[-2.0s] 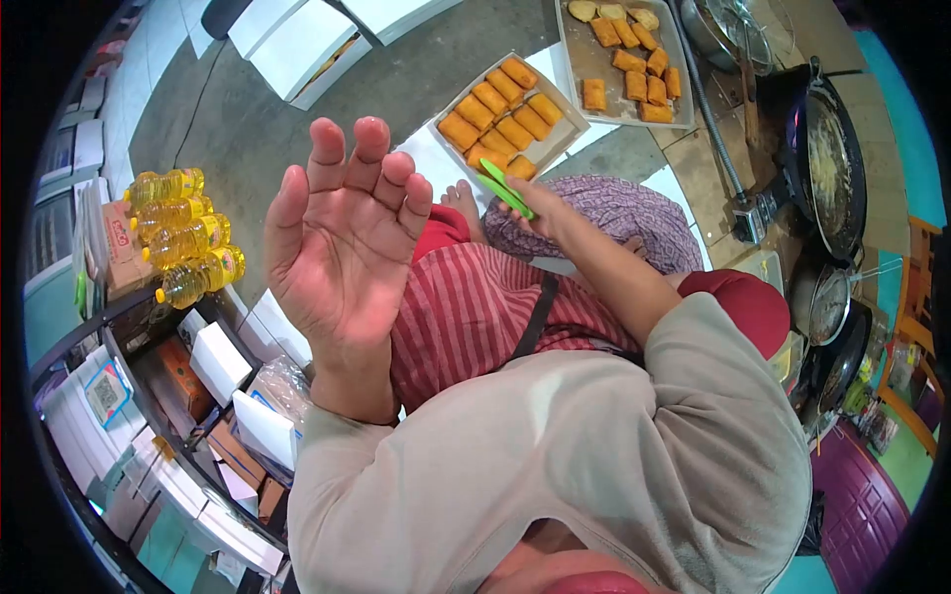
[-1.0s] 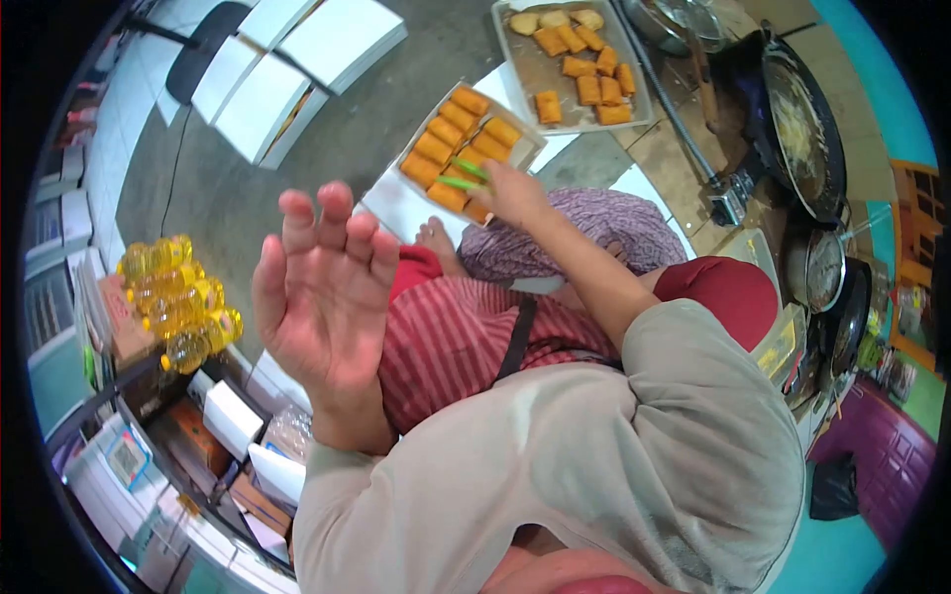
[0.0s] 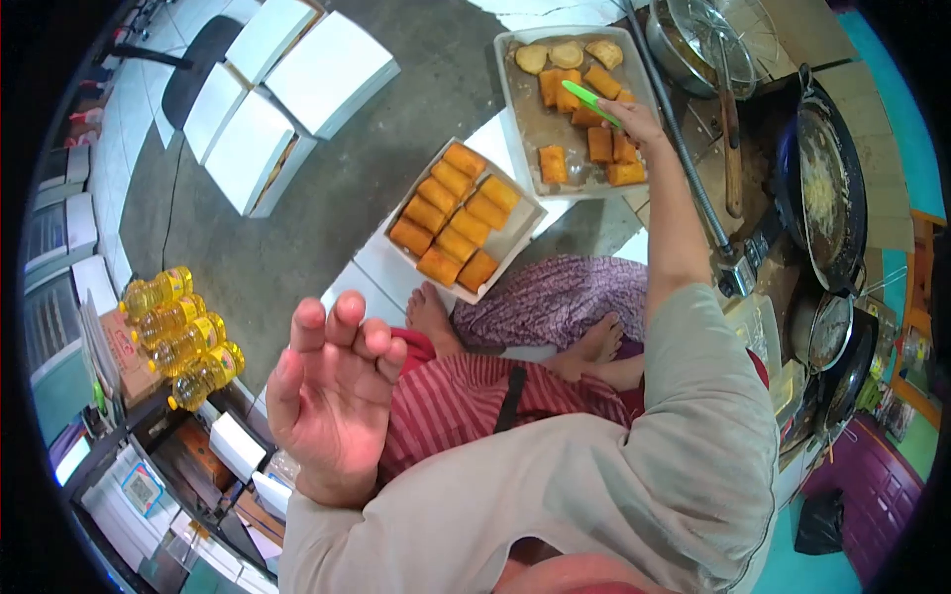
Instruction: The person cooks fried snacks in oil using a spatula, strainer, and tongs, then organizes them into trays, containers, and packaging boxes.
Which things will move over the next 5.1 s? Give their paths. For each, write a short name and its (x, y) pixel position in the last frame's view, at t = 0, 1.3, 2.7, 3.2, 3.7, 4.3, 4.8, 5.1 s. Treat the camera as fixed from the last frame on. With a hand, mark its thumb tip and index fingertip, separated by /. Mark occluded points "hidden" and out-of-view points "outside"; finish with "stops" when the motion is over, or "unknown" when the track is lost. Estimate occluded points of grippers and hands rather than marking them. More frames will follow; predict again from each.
green plastic tongs: (591, 102) (612, 91) (489, 256) (472, 243) (487, 246) (485, 224) (554, 106) (551, 97)
golden fried roll: (585, 113) (452, 251) stops
golden fried roll: (602, 82) (601, 81) (474, 237) (463, 232) stops
left hand: (279, 360)/(309, 303) (279, 354)/(305, 308) (228, 426)/(234, 394) (236, 420)/(246, 386) unknown
right hand: (598, 104)/(598, 112) (617, 104)/(634, 96) (499, 274)/(513, 249) (480, 261)/(497, 242) (497, 267)/(511, 246) (498, 246)/(517, 222) (561, 115)/(581, 107) (558, 108)/(575, 94)

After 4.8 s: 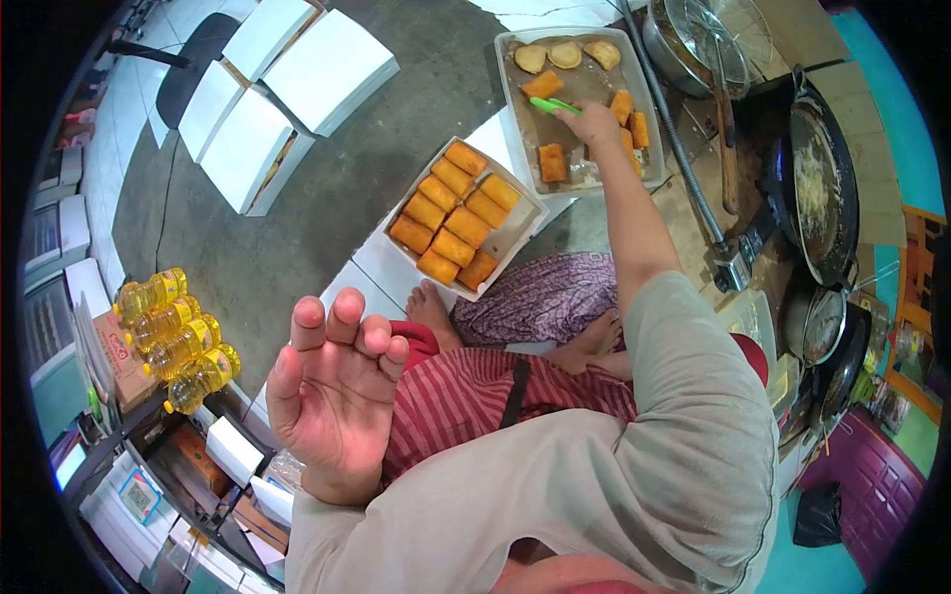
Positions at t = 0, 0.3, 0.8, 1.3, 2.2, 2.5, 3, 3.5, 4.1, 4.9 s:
green plastic tongs: (554, 105) (552, 96) (557, 120) (495, 222) (617, 106) (621, 114) (533, 216) (513, 187) (509, 198) (519, 216)
golden fried roll: (542, 85) (532, 88) (532, 107) (481, 210) stops
golden fried roll: (621, 105) (621, 105) (621, 105) (621, 105) (611, 96) (606, 97) (496, 195) stops
left hand: (277, 359)/(307, 305) (287, 342)/(320, 286) (279, 361)/(311, 302) (266, 404)/(283, 358) (298, 346)/(331, 290) (284, 359)/(314, 299) (253, 402)/(265, 363) (245, 410)/(252, 376) (243, 423)/(252, 388) (245, 419)/(254, 395)
right hand: (561, 114)/(580, 106) (559, 107)/(576, 94) (565, 123)/(563, 132) (504, 239)/(518, 219) (619, 110)/(640, 112) (627, 114)/(626, 124) (544, 203)/(535, 222) (531, 198)/(521, 167) (522, 213)/(531, 195) (537, 212)/(537, 212)

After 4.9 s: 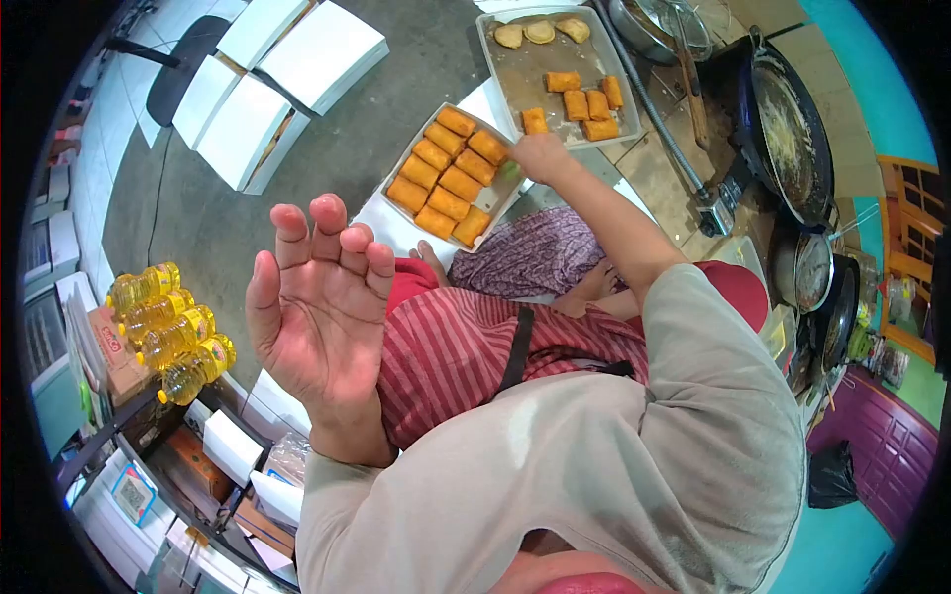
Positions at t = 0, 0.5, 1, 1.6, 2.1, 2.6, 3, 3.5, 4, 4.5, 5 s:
green plastic tongs: (510, 165) (548, 130) (620, 96) (570, 163) (512, 231) (499, 224) (502, 191) (509, 183) (593, 113) (581, 106) (577, 113)
golden fried roll: (611, 92) (611, 92) (618, 86) (543, 145) (486, 216) (474, 217) (491, 200) stops
golden fried roll: (575, 105) (575, 105) (575, 105) (575, 105) (575, 105) (575, 105) (575, 105) (575, 105) (575, 105) (573, 104) (557, 116)
left hand: (257, 263)/(282, 208) (266, 257)/(292, 202) (328, 191)/(363, 139) (287, 306)/(319, 248) (238, 412)/(239, 380) unknown
right hand: (527, 160)/(526, 161) (556, 138)/(572, 133) (623, 101)/(637, 104) (579, 157)/(575, 169) (515, 224)/(514, 235) (512, 237)/(513, 215) (529, 187)/(517, 182) (517, 195)/(524, 177) (595, 125)/(612, 120) (580, 113)/(597, 110) (581, 127)/(597, 115)

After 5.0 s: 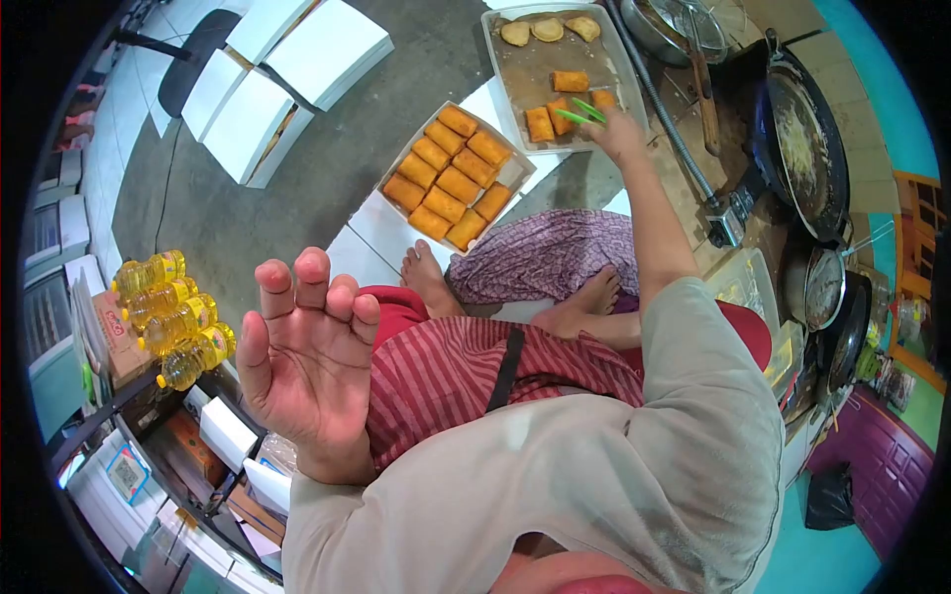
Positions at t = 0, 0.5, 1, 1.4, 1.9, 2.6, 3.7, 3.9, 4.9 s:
green plastic tongs: (581, 113) (579, 119) (557, 125) (467, 226) (482, 219) (581, 81) (545, 104) (554, 104) (591, 140)
golden fried roll: (560, 116) (569, 108) (537, 118) (462, 232) stops
golden fried roll: (569, 82) (569, 82) (569, 82) (569, 82) (569, 82) (570, 82) (533, 106) (543, 102) (492, 201)
left hand: (243, 325)/(266, 269) (259, 300)/(289, 241) (249, 303)/(276, 233) (218, 364)/(225, 318) (213, 364)/(223, 317) (283, 256)/(321, 199) (270, 257)/(312, 197) (253, 280)/(284, 218) (250, 386)/(266, 338)
right hand: (584, 128)/(602, 115) (587, 133)/(600, 125) (573, 130)/(574, 124) (474, 220)/(473, 204) (491, 228)/(498, 212) (592, 95)/(599, 80) (554, 106)/(557, 93) (566, 105)/(568, 107) (594, 154)/(610, 147)

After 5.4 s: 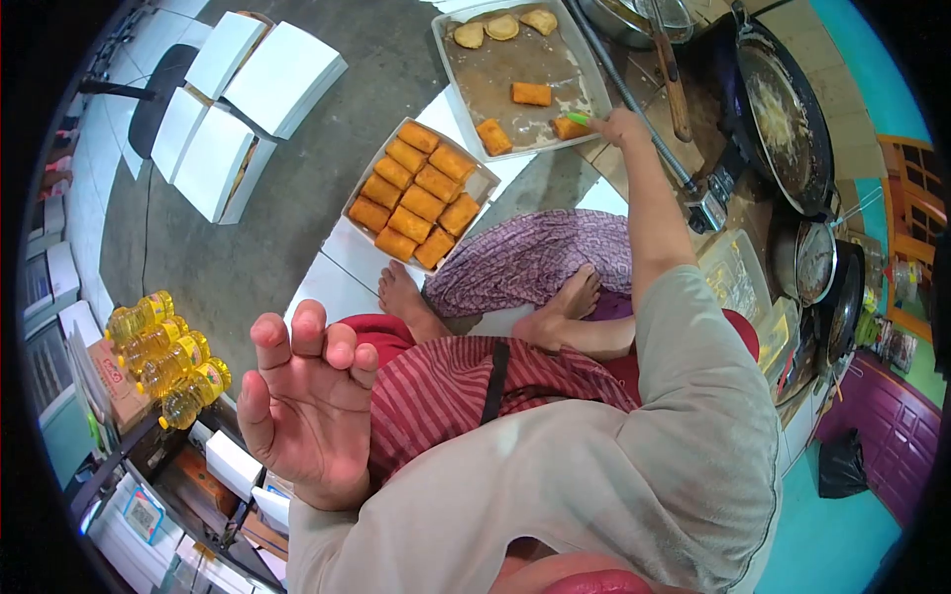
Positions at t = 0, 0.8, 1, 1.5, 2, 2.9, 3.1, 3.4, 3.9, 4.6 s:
green plastic tongs: (581, 120) (543, 120) (534, 129) (502, 149) (474, 167) (533, 135) (549, 166) (544, 193) (516, 210) (493, 190)
golden fried roll: (571, 128) (520, 130) (516, 138) (490, 168) (459, 197) (477, 178) (482, 182) (481, 184) hidden hidden
golden fried roll: (493, 137) (493, 137) (493, 137) (493, 137) (493, 137) (501, 127) (513, 150) (508, 172) (480, 186) (472, 191)
left hand: (241, 386)/(260, 327) (252, 364)/(279, 312) (258, 361)/(285, 309) (247, 404)/(268, 342) (211, 433)/(219, 388) (379, 198)/(381, 172) (471, 195)/(482, 177) (477, 196)/(484, 180) (470, 210)/(471, 198) (469, 215)/(471, 204)
right hand: (589, 123)/(607, 123) (554, 121)/(558, 119) (545, 128)/(548, 126) (515, 153)/(525, 142) (469, 171)/(486, 152) (541, 141)/(538, 142) (554, 165)/(549, 169) (548, 187)/(540, 195) (519, 200)/(508, 213) (504, 207)/(506, 187)

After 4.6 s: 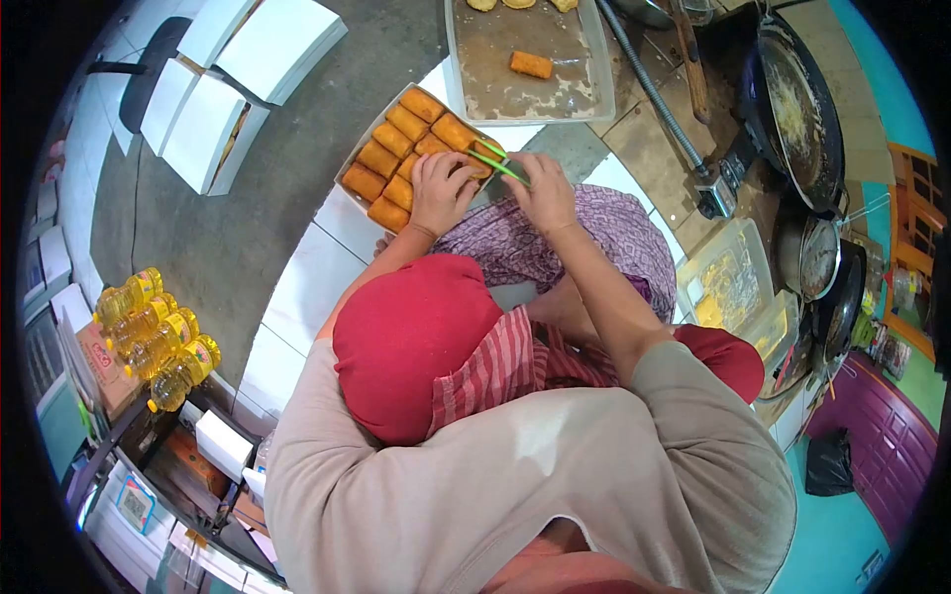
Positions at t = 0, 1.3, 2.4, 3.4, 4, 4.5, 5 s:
green plastic tongs: (498, 160) (712, 331) (718, 333) (718, 333) hidden hidden hidden
golden fried roll: (478, 159) (636, 364) hidden hidden hidden hidden hidden
wire strainer with wooden handle: (682, 22) (682, 22) (682, 22) outside outside (825, 34) (817, 30)
metal frying tongs: hidden hidden (796, 177) (796, 177) (810, 176) (767, 134) (758, 117)
left hand: (473, 185)/(475, 173) outside (838, 467)/(859, 424) (703, 88)/(705, 89) (849, 127)/(843, 114) (860, 161)/(855, 150) (850, 155)/(846, 141)
right hand: (511, 178)/(515, 156) (712, 369)/(731, 365) (819, 320)/(828, 305) (682, 19)/(690, 22) (857, 245)/(858, 239) (815, 182)/(816, 182) (814, 196)/(819, 190)

